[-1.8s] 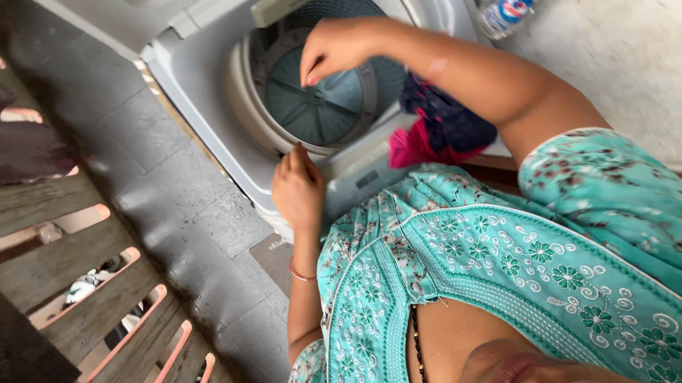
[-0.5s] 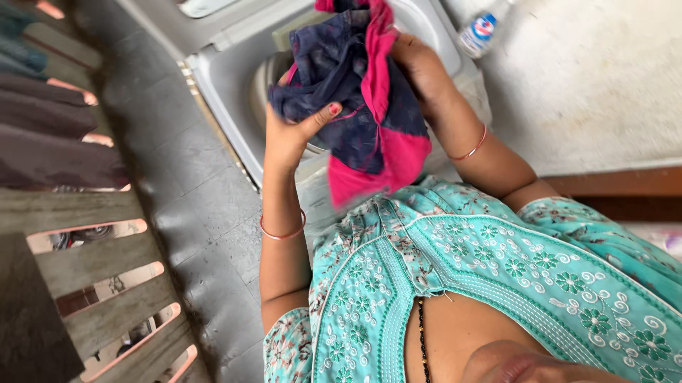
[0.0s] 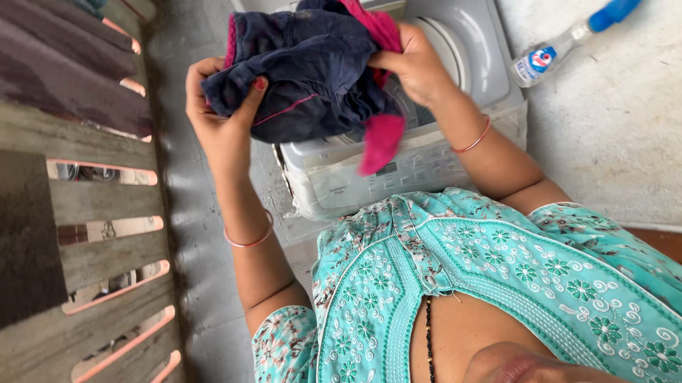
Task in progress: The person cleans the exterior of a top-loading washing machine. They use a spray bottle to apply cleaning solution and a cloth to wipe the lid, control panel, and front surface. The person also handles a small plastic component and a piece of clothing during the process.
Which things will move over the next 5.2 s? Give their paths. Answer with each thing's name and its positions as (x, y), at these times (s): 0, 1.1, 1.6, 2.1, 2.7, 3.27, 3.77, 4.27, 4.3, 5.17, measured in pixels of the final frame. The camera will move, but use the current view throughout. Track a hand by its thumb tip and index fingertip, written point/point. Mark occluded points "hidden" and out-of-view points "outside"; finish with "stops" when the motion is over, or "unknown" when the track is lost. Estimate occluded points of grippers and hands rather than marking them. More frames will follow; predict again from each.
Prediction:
navy and pink cloth: (309, 77) (266, 156) (274, 154) (272, 162) (265, 113) (352, 78) (390, 98) (256, 14) outside (334, 99)
clear spray bottle with blue nozzle: (559, 48) (559, 48) (559, 48) (559, 48) (559, 48) (559, 48) (559, 48) (555, 55) (557, 57) (400, 11)
left hand: (268, 80)/(236, 70) (259, 193)/(245, 182) (240, 111)/(227, 127) (261, 187)/(239, 182) (193, 148)/(205, 130) (236, 57)/(230, 55) (388, 112)/(379, 89) (257, 40)/(227, 5) (247, 27)/outside (313, 101)/(323, 87)
right hand: (365, 64)/(355, 33) (306, 161)/(281, 157) (292, 151)/(299, 133) (286, 152)/(284, 127) (313, 76)/(293, 69) (397, 83)/(370, 53) (417, 97)/(412, 62) (582, 25)/(621, 28) (581, 24)/(625, 26) (373, 10)/outside

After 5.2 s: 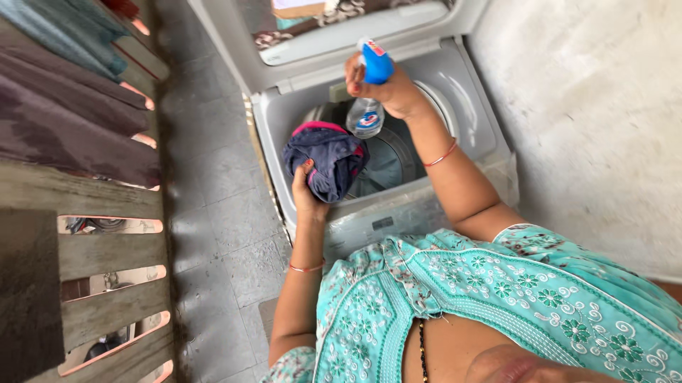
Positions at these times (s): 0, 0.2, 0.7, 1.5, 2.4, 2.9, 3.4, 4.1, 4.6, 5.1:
navy and pink cloth: (327, 160) (322, 160) (320, 160) (318, 159) (341, 170) (343, 168) (345, 167) (358, 178) (351, 174) (330, 146)
clear spray bottle with blue nozzle: (370, 94) (335, 77) (375, 52) (426, 71) (340, 111) (351, 106) (379, 109) (376, 106) (321, 104) (298, 62)
left hand: (309, 162)/(317, 149) (306, 165)/(312, 153) (305, 161)/(310, 151) (304, 160)/(308, 151) (318, 168)/(328, 154) (323, 165)/(332, 154) (326, 166)/(334, 154) (340, 174)/(348, 166) (333, 172)/(340, 159) (316, 151)/(313, 138)
right hand: (354, 90)/(352, 78) (316, 69)/(326, 60) (377, 16)/(370, 21) (449, 21)/(442, 31) (329, 133)/(325, 113) (338, 121)/(334, 97) (373, 106)/(371, 93) (374, 88)/(363, 98) (303, 95)/(304, 102) (289, 25)/(279, 34)

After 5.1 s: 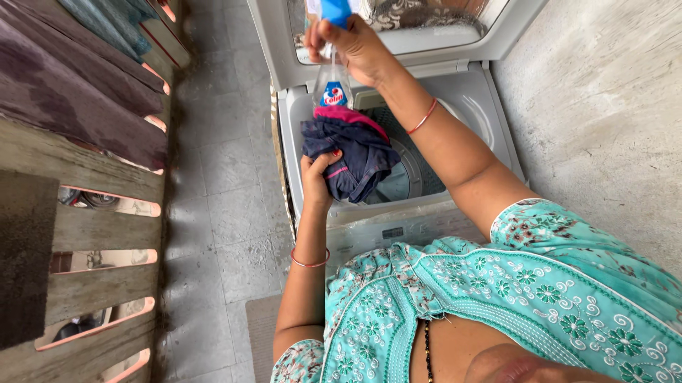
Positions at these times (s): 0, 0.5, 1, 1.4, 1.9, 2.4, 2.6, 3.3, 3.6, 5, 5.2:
navy and pink cloth: (350, 152) (369, 147) (347, 169) (339, 168) (338, 167) (337, 163) (337, 163) (337, 165) (336, 166) outside hidden
clear spray bottle with blue nozzle: (334, 66) (378, 34) (505, 31) (554, 44) (580, 100) (564, 139) (570, 135) (564, 137) (561, 140) (590, 108) (590, 108)
left hand: (335, 156)/(333, 143) (352, 151)/(352, 136) (334, 169)/(333, 158) (327, 167)/(331, 155) (327, 165)/(331, 153) (327, 163)/(331, 152) (326, 163)/(329, 151) (326, 166)/(328, 154) (327, 166)/(329, 155) outside outside
right hand: (325, 33)/(314, 41) outside outside outside/(564, 2) (582, 61)/(559, 78) (555, 119)/(561, 126) (537, 135)/(574, 133) (535, 137)/(557, 134) (530, 145)/(565, 138) outside unknown

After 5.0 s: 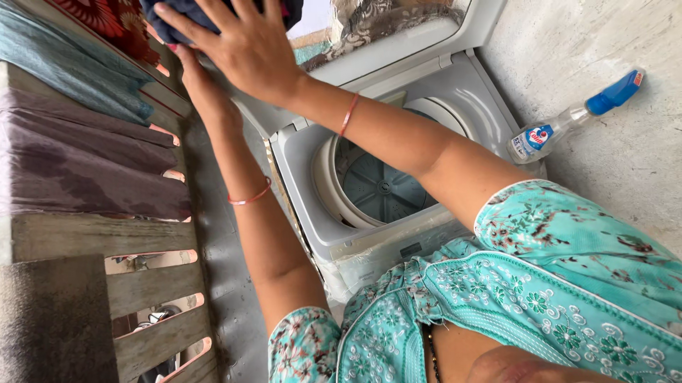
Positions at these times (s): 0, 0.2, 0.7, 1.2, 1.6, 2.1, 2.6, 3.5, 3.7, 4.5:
navy and pink cloth: (208, 16) hidden hidden hidden (249, 67) (345, 89) (426, 77) (370, 94) (420, 78) (385, 43)
left hand: (176, 54)/(200, 32) (175, 35)/(217, 34) (171, 33)/(208, 23) (161, 50)/(210, 19) (154, 52)/(198, 34) (186, 47)/(205, 53) (191, 45)/(200, 59) (188, 43)/(203, 41) (172, 45)/(187, 19) (189, 38)/(219, 27)

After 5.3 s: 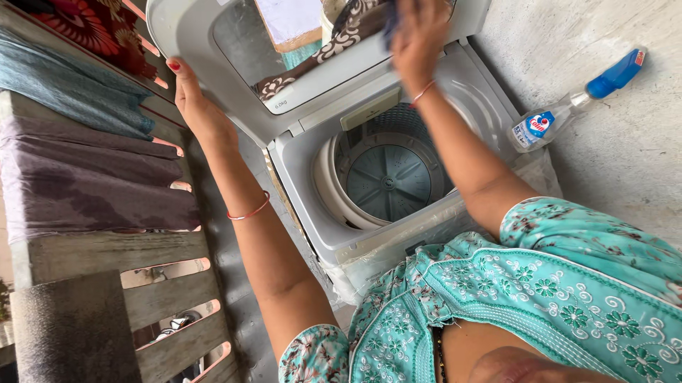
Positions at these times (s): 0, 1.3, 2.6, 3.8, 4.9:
navy and pink cloth: (400, 23) (290, 98) hidden (291, 87) (315, 120)
left hand: (170, 66)/(200, 51) (161, 77)/(196, 79) (175, 53)/(209, 65) (165, 53)/(198, 54) unknown
right hand: (398, 26)/outside (282, 121)/(253, 111) unknown

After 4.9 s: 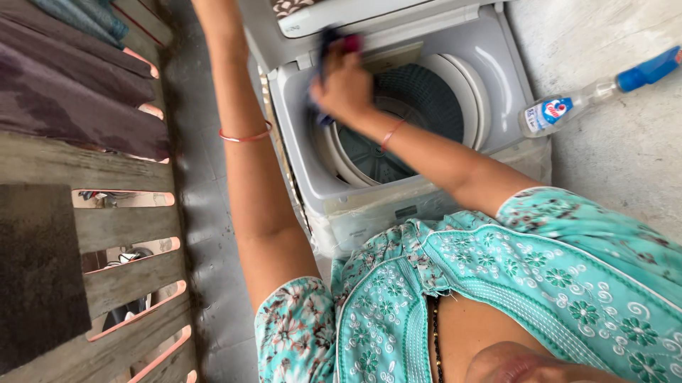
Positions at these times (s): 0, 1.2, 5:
navy and pink cloth: (335, 66) (295, 176) hidden
right hand: (319, 82)/(339, 46) (301, 181)/(276, 171) unknown

